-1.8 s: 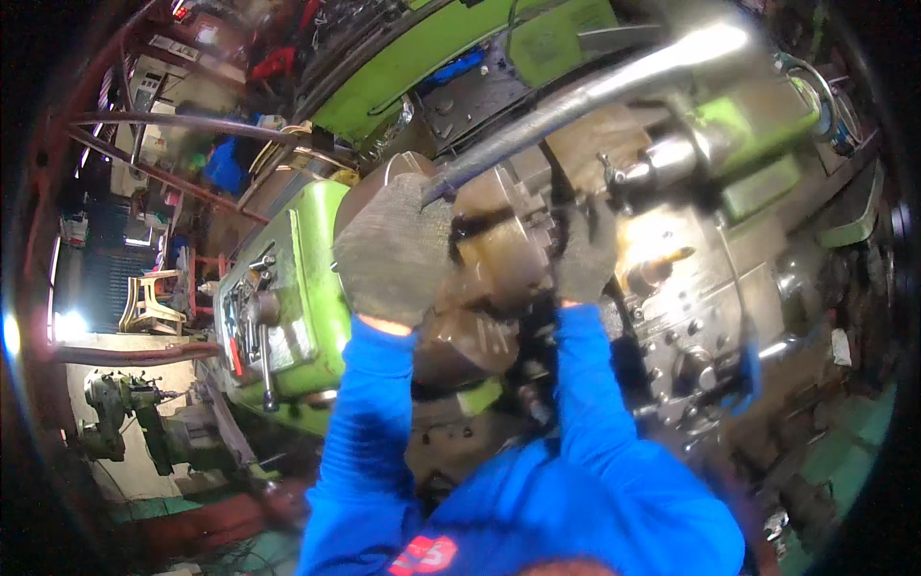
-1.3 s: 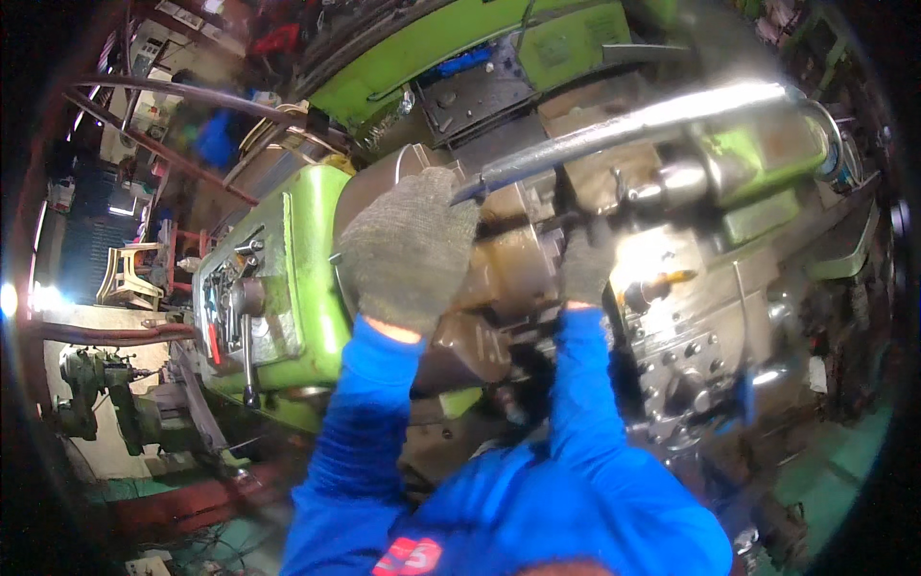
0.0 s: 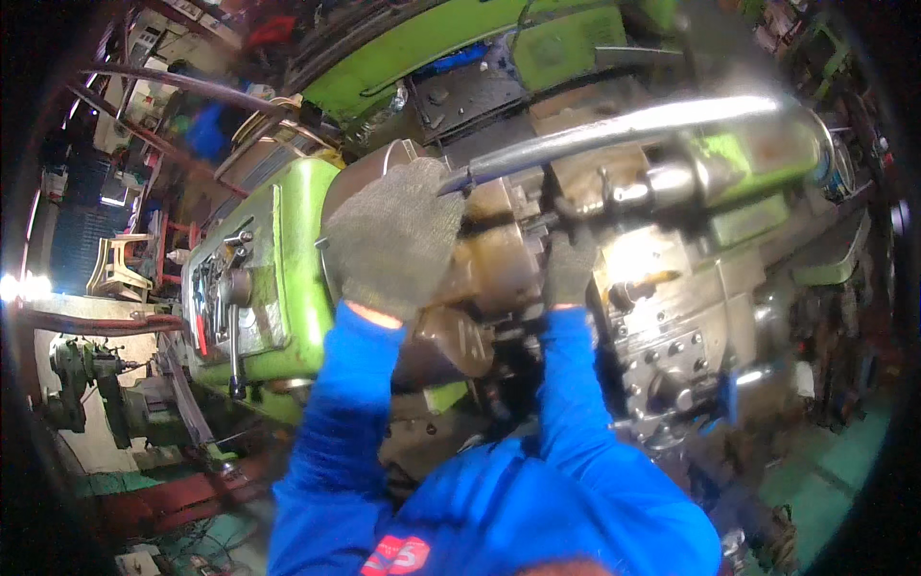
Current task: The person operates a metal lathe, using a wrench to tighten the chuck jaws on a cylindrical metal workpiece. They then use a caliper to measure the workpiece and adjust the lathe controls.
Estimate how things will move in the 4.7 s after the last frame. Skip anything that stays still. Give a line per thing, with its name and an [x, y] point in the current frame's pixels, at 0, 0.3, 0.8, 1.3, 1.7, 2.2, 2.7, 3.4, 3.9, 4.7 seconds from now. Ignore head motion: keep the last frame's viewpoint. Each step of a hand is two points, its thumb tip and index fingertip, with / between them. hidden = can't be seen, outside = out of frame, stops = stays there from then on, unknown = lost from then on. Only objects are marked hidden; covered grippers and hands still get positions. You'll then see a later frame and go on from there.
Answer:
chuck key with long pipe handle: [558, 145] [536, 115] [542, 115] [567, 141] [396, 307] [354, 184] [400, 120] [548, 135] [552, 190] [399, 316]
left hand: [452, 193]/[445, 183] [452, 164]/[433, 167] [454, 165]/[437, 165] [466, 159]/[449, 154] [444, 140]/[454, 63] [508, 178]/[518, 155] [461, 225]/[474, 130] [420, 205]/[437, 166] [421, 122]/[406, 102] [473, 141]/[430, 48]

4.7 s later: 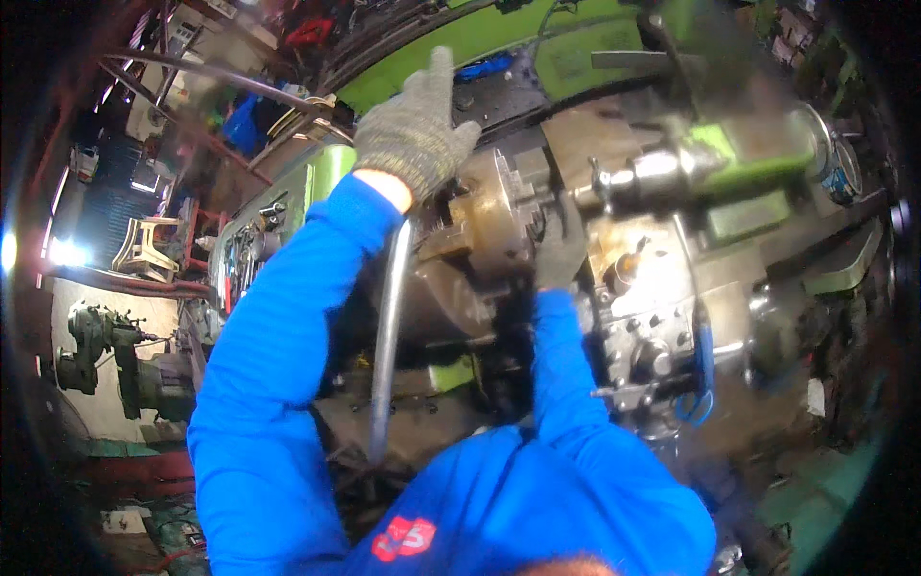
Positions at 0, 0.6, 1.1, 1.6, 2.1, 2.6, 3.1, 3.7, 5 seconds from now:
chuck key with long pipe handle: [399, 259] [426, 136] [391, 212] stops
left hand: [468, 127]/[435, 55] [439, 159]/[416, 140] [569, 272]/[554, 233] [559, 365]/[555, 339] [572, 230]/[573, 221] [573, 194]/[580, 197] [549, 206]/[561, 206] [555, 232]/[553, 212] [549, 214]/[558, 200]
right hand: [552, 214]/[563, 195] [551, 267]/[569, 254] [551, 409]/[546, 395] [775, 472]/[777, 449] [846, 295]/[846, 279] [823, 259]/[812, 259] [814, 248]/[810, 239] [819, 141]/[831, 141] [830, 133]/[830, 141]

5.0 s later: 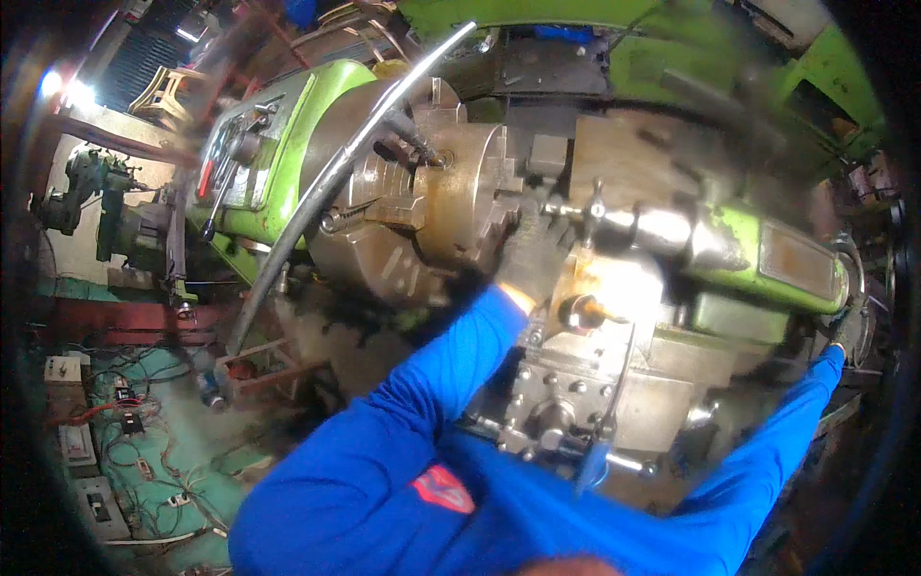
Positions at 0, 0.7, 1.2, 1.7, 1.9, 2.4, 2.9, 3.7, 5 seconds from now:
left hand: [537, 214]/[554, 203] [536, 210]/[554, 202] [529, 197]/[553, 199] [532, 205]/[557, 204] [531, 203]/[558, 202] [540, 206]/[569, 195] [535, 202]/[554, 201] [523, 193]/[554, 205] [532, 193]/[541, 203]
right hand: [862, 292]/[857, 298] [860, 291]/[858, 299] [855, 291]/[848, 297] [856, 293]/[848, 296] [857, 292]/[848, 305] [866, 306]/[860, 323] [856, 293]/[849, 304] [852, 288]/[843, 295] [856, 292]/[841, 301]

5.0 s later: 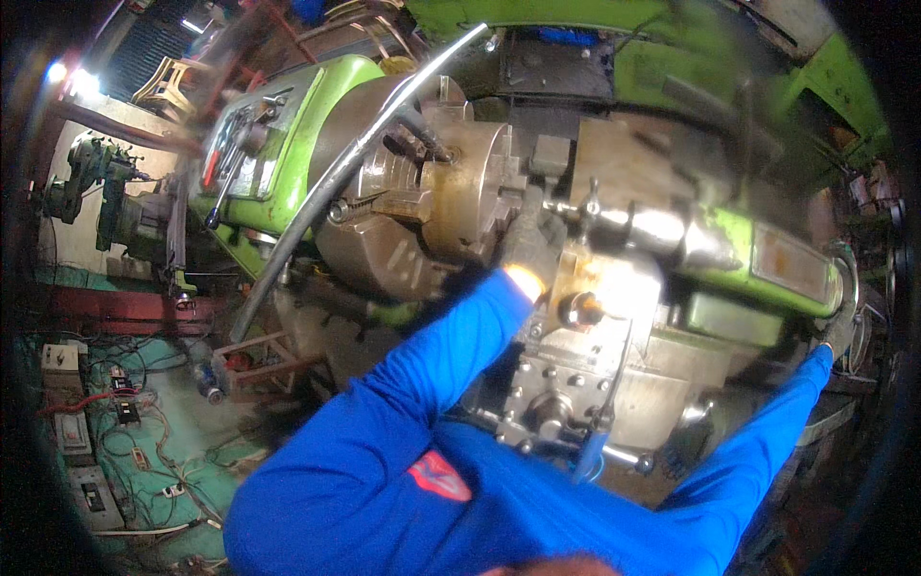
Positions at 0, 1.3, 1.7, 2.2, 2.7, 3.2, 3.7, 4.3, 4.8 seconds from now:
chuck key with long pipe handle: [350, 156] [350, 156] [325, 190] [337, 172] [350, 146] [438, 62] [450, 59] [446, 62] [479, 59]
left hand: [535, 191]/[543, 200] [538, 224]/[554, 216] [485, 122]/[462, 92] [445, 86]/[434, 74] [480, 83]/[464, 63] [505, 80]/[510, 71] [492, 104]/[498, 44] [420, 117]/[425, 73] [411, 106]/[424, 83]
right hand: [853, 297]/[838, 306] [852, 290]/[841, 297] [857, 286]/[843, 280] [851, 283]/[842, 271] [734, 477]/[723, 470] [653, 517]/[645, 512] [701, 495]/[710, 480] [662, 172]/[671, 108] [512, 10]/[562, 6]

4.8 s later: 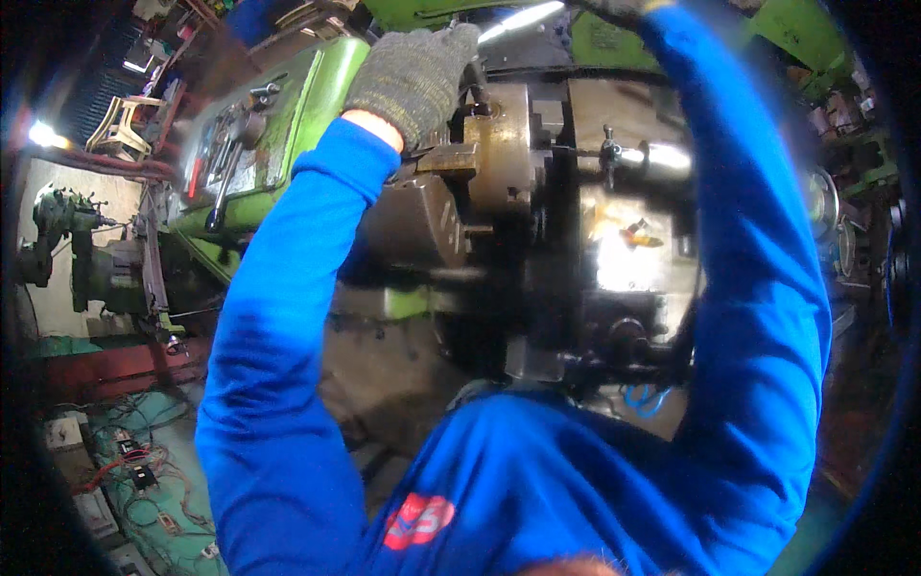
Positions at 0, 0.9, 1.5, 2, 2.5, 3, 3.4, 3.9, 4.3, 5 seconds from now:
chuck key with long pipe handle: [521, 20] [606, 67] [612, 84] [589, 92] [576, 96] [580, 97] [581, 42] [563, 23] [573, 32] [586, 55]
left hand: [452, 64]/[460, 45] [481, 51]/[480, 37] [501, 29]/[505, 31] [485, 29]/[487, 27] [460, 33]/[479, 11] [463, 23]/[488, 8] [454, 57]/[472, 26] [461, 47]/[461, 36] [479, 53]/[473, 52] [478, 55]/[485, 47]
right hand: outside [722, 153]/[762, 155] [707, 202]/[745, 219] [697, 249]/[688, 229] [684, 222]/[675, 216] [650, 233]/[663, 212] [739, 96]/[747, 85] [700, 50]/[704, 27] [683, 35]/[684, 16] [761, 181]/[769, 167]

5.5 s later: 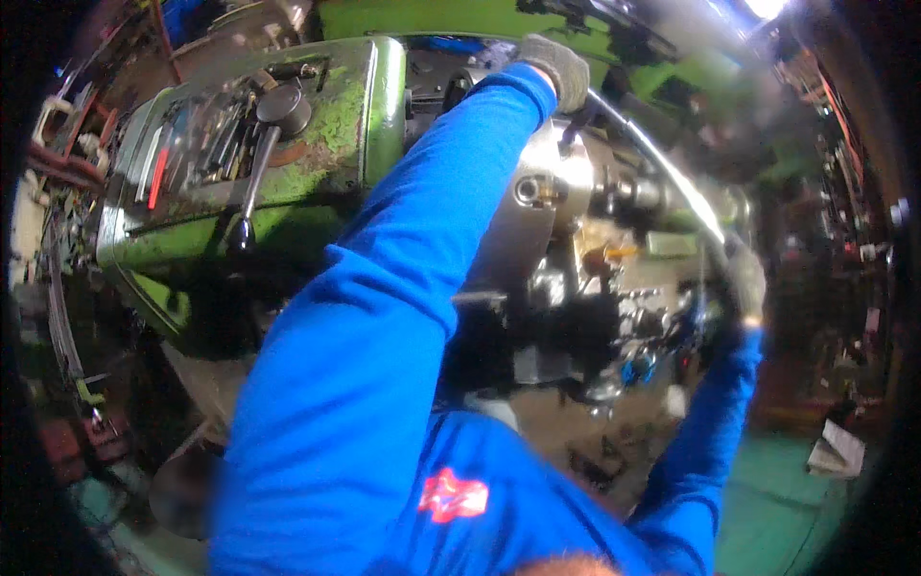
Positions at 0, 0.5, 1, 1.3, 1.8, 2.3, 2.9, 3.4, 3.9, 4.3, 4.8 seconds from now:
chuck key with long pipe handle: [648, 147] [660, 157] [651, 181] [638, 162] [655, 121] [601, 85] [587, 86] [598, 77] [602, 78] [605, 72] [597, 75]
left hand: [570, 86]/[563, 84] [588, 83]/[582, 78] [587, 86]/[581, 83] [572, 80]/[558, 72] [572, 83]/[584, 74] [563, 104]/[548, 98] [541, 107]/[523, 101] [570, 96]/[551, 94] [528, 81]/[499, 80] [535, 67]/[508, 63] [537, 71]/[513, 67]
right hand: [709, 238]/[722, 242] [707, 237]/[719, 257] [686, 285]/[697, 308] [681, 282]/[699, 292] [724, 230]/[726, 214] [658, 96]/[657, 84] [632, 88]/[640, 77] [650, 82]/[648, 64] [626, 77]/[642, 65] [650, 90]/[651, 79] [657, 100]/[663, 89]

